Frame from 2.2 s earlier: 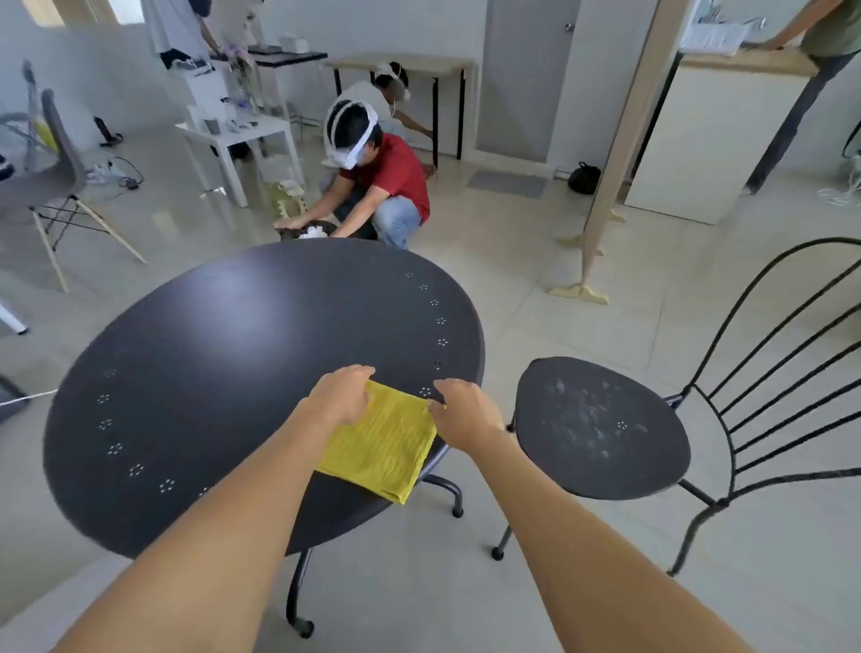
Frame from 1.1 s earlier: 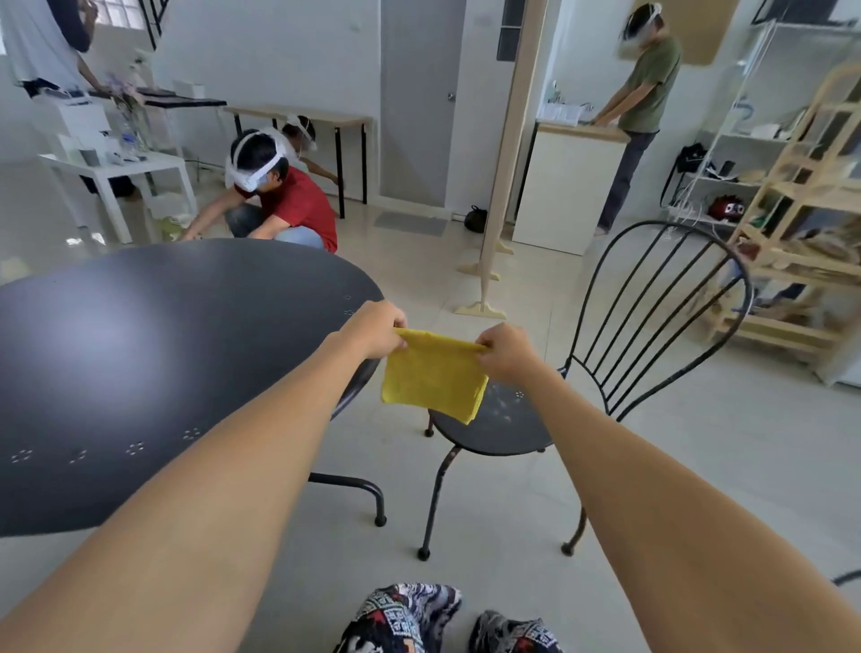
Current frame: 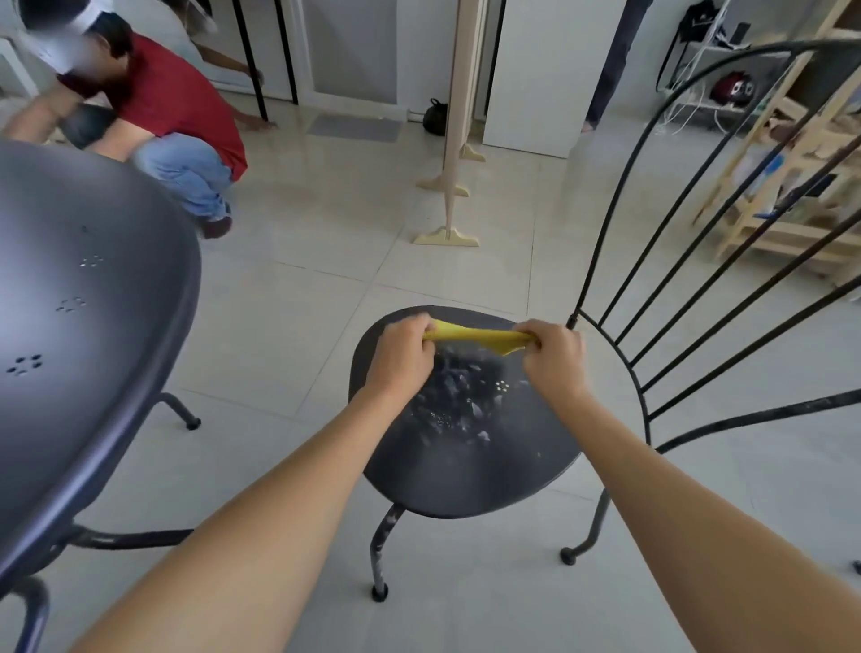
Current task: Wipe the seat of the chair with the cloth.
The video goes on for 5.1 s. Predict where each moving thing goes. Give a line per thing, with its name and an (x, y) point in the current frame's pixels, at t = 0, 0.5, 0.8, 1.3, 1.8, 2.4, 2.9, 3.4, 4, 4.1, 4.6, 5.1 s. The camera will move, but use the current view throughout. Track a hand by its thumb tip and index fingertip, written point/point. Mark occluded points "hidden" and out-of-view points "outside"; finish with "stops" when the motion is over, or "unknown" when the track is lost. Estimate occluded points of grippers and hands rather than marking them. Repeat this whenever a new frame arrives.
yellow cloth: (478, 338) (467, 400) (461, 399) (475, 397) (453, 370) (522, 379) (433, 345) (422, 435) (563, 407) (556, 389) (495, 337) (415, 338)
left hand: (422, 339)/(431, 335) (399, 439)/(432, 413) (364, 381)/(347, 364) (354, 376)/(355, 392) (354, 372)/(360, 398) (350, 375)/(364, 402) (350, 374)/(355, 387) (345, 373)/(354, 383) (348, 375)/(361, 403) (348, 374)/(359, 399) (348, 374)/(360, 379) (347, 374)/(350, 374)
right hand: (542, 348)/(516, 333) (527, 455)/(503, 443) (486, 399)/(484, 377) (436, 404)/(448, 364) (410, 375)/(420, 341) (482, 381)/(494, 348) (395, 347)/(404, 314) (375, 448)/(379, 399) (526, 407)/(535, 370) (522, 388)/(535, 354) (458, 330)/(471, 304) (376, 345)/(377, 313)

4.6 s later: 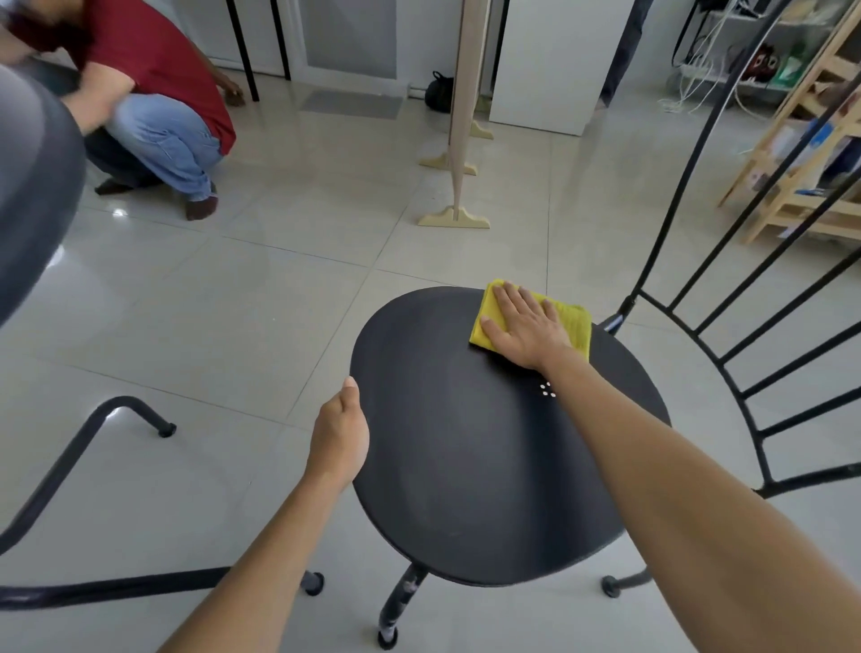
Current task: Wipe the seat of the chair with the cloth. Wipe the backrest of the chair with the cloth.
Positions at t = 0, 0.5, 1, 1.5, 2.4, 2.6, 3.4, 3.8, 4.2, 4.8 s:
yellow cloth: (533, 326) (432, 329) (433, 437) (592, 482) (516, 441) (585, 461) (729, 517) outside outside outside
left hand: (345, 376)/(361, 382) (344, 376)/(347, 376) (345, 373)/(377, 399) (345, 376)/(360, 411) (343, 375)/(356, 418) (346, 375)/(352, 413) (485, 421)/(473, 380) (629, 446)/(623, 403) (667, 455)/(670, 414) (671, 458)/(668, 412)
right hand: (486, 317)/(499, 285) (381, 337)/(381, 296) (369, 461)/(369, 396) (535, 495)/(525, 424) (460, 455)/(462, 398) (528, 463)/(541, 408) (774, 506)/(732, 468) outside outside outside

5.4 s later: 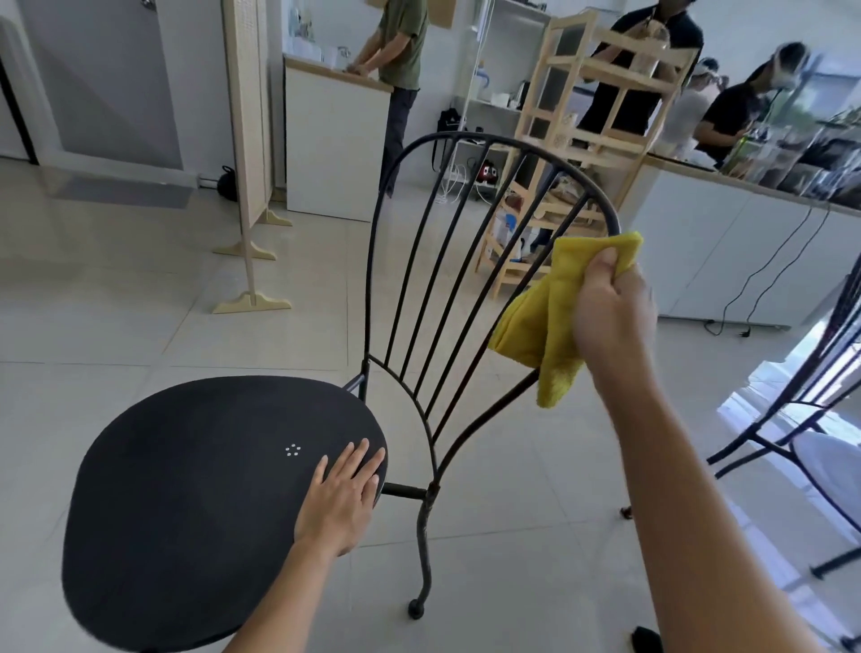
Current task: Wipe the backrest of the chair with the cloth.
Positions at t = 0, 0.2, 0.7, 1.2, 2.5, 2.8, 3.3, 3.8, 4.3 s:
yellow cloth: (561, 307) (571, 272) (563, 288) (483, 394) (410, 418) (407, 368) (449, 336) (440, 378) (446, 366)
left hand: (369, 477)/(377, 442) (370, 474)/(377, 443) (369, 471)/(375, 439) (371, 474)/(379, 439) (352, 458)/(350, 428) (341, 435)/(336, 405) (342, 424)/(337, 396) stops
right hand: (612, 241)/(582, 262) (606, 205)/(592, 222) (617, 245)/(585, 264) (521, 369)/(499, 379) (418, 431)/(418, 389) (422, 363)/(400, 319) (435, 343)/(430, 315) (415, 401)/(408, 353) (428, 398)/(412, 344)

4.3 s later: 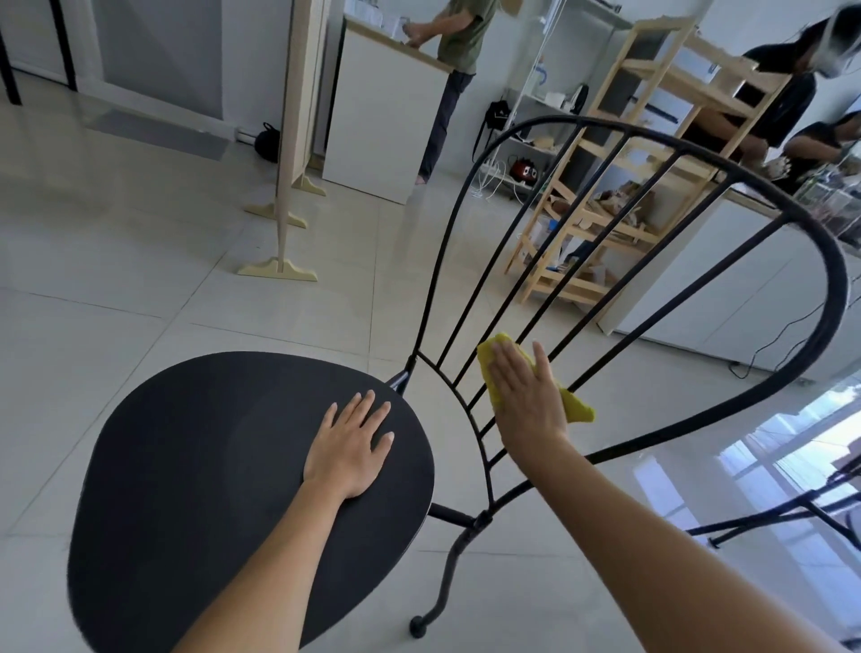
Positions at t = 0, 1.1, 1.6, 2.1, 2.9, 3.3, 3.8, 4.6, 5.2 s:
yellow cloth: (522, 381) (573, 329) (496, 414) (643, 248) (629, 153) (538, 269) (476, 366) (624, 150) (479, 366)
right hand: (495, 413)/(486, 350) (523, 345)/(533, 286) (471, 440)/(465, 383) (582, 266)/(598, 202) (560, 172)/(575, 119) (476, 291)/(482, 244) (437, 381)/(430, 345) (560, 175)/(558, 128) (435, 385)/(431, 343)

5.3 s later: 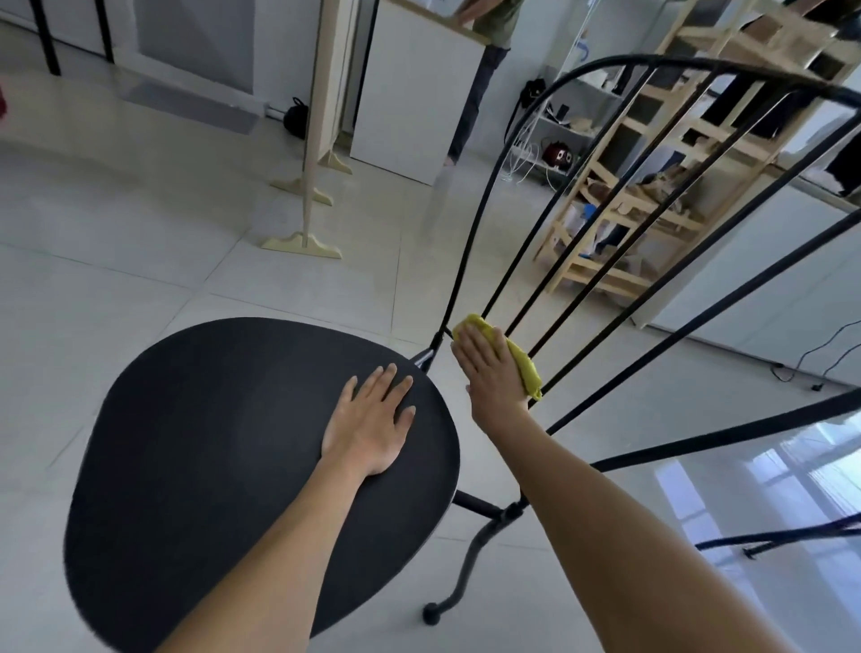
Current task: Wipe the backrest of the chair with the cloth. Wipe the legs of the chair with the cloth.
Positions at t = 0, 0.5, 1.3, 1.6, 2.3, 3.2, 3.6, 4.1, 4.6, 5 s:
yellow cloth: (503, 355) (525, 398) (490, 542) (532, 577) (484, 515) (485, 521) (462, 555) (478, 524) (448, 581) (444, 580)
left hand: (410, 400)/(407, 367) (409, 407)/(406, 371) (419, 475)/(409, 427) (420, 475)/(411, 428) (422, 475)/(414, 427) (423, 477)/(413, 429) (430, 465)/(420, 419) (453, 453)/(443, 409) (468, 470)/(449, 413) (463, 471)/(465, 426)
right hand: (464, 380)/(456, 331) (485, 426)/(480, 417) (497, 598)/(489, 527) (570, 563)/(583, 545) (510, 491)/(502, 510) (499, 506)/(498, 503) (477, 541)/(468, 533) (495, 510)/(489, 505) (456, 559)/(456, 560) (456, 562)/(457, 558)

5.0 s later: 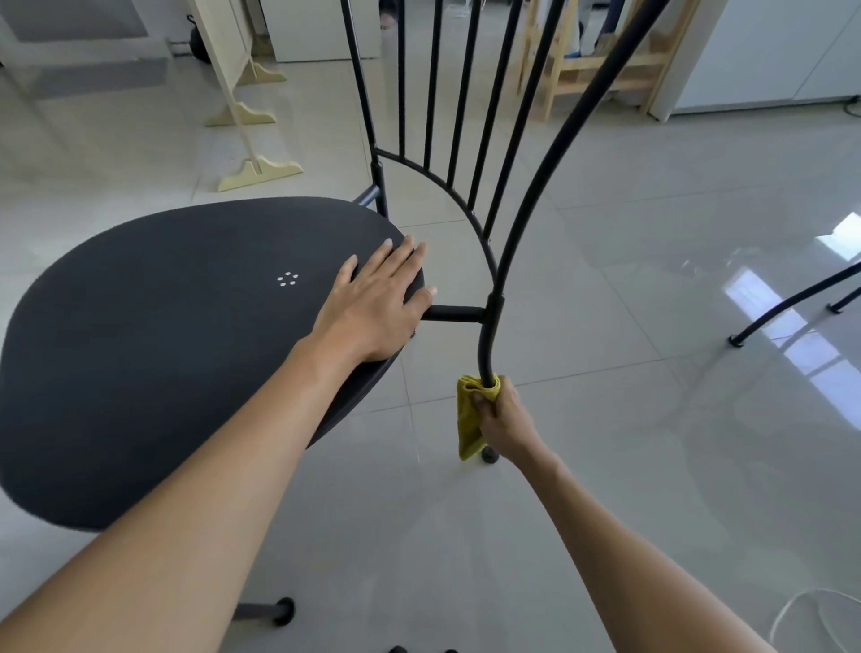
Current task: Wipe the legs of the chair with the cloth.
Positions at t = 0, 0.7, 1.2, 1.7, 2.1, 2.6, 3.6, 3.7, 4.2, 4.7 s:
yellow cloth: (472, 412) (479, 419) (483, 443) (465, 383) (494, 354) (430, 450) (84, 600) (84, 606) (138, 641) (255, 626)
left hand: (428, 283)/(421, 238) (432, 284)/(425, 237) (429, 283)/(424, 237) (429, 282)/(422, 237) (415, 284)/(407, 244) (276, 347)/(264, 295) (136, 385)/(139, 330) (135, 384)/(142, 327) (138, 379)/(141, 325) (149, 382)/(146, 325)
right hand: (479, 393)/(482, 389) (481, 401)/(479, 396) (489, 435)/(487, 424) (472, 355)/(474, 349) (510, 320)/(497, 316) (442, 414)/(437, 420) (99, 526)/(82, 525) (97, 530)/(80, 528) (129, 625)/(129, 599) (254, 619)/(256, 612)

